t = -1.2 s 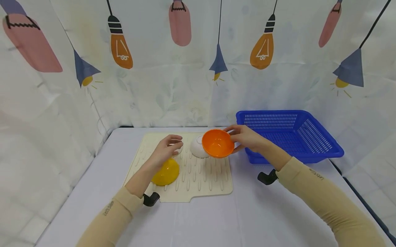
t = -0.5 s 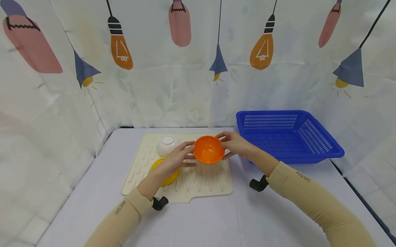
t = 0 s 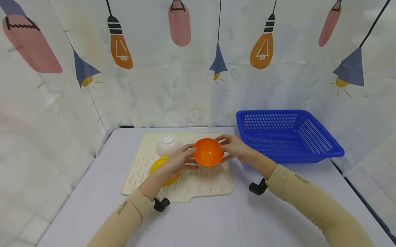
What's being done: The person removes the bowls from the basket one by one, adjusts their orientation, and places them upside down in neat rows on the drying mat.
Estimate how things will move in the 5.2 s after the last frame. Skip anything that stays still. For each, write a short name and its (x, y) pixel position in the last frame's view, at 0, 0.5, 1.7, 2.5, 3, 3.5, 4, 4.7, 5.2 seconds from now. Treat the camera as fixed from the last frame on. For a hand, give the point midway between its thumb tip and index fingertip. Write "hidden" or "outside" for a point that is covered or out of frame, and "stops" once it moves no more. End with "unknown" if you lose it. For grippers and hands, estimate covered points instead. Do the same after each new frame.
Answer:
orange plastic bowl: (208, 152) (207, 155) (206, 157) (203, 154) (206, 157) (206, 160) (206, 162) (207, 164) (207, 165)
left hand: (191, 148) (190, 149) (192, 152) (193, 160) (196, 167) (197, 171) stops
right hand: (211, 146) (209, 149) (208, 148) (207, 148) (206, 149) (204, 150) (205, 151) (204, 156) (205, 158)

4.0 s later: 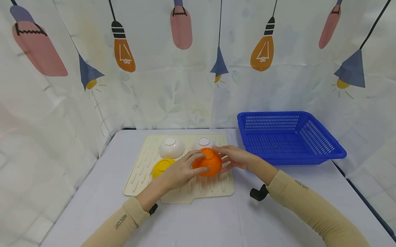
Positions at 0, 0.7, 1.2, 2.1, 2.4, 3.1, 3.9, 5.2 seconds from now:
orange plastic bowl: (207, 163) (208, 165) (208, 166) (208, 166) (206, 166) (205, 165) (205, 166) (206, 172)
right hand: (206, 152) (206, 157) (206, 159) (207, 159) (207, 158) (206, 162) (204, 164) (204, 172)

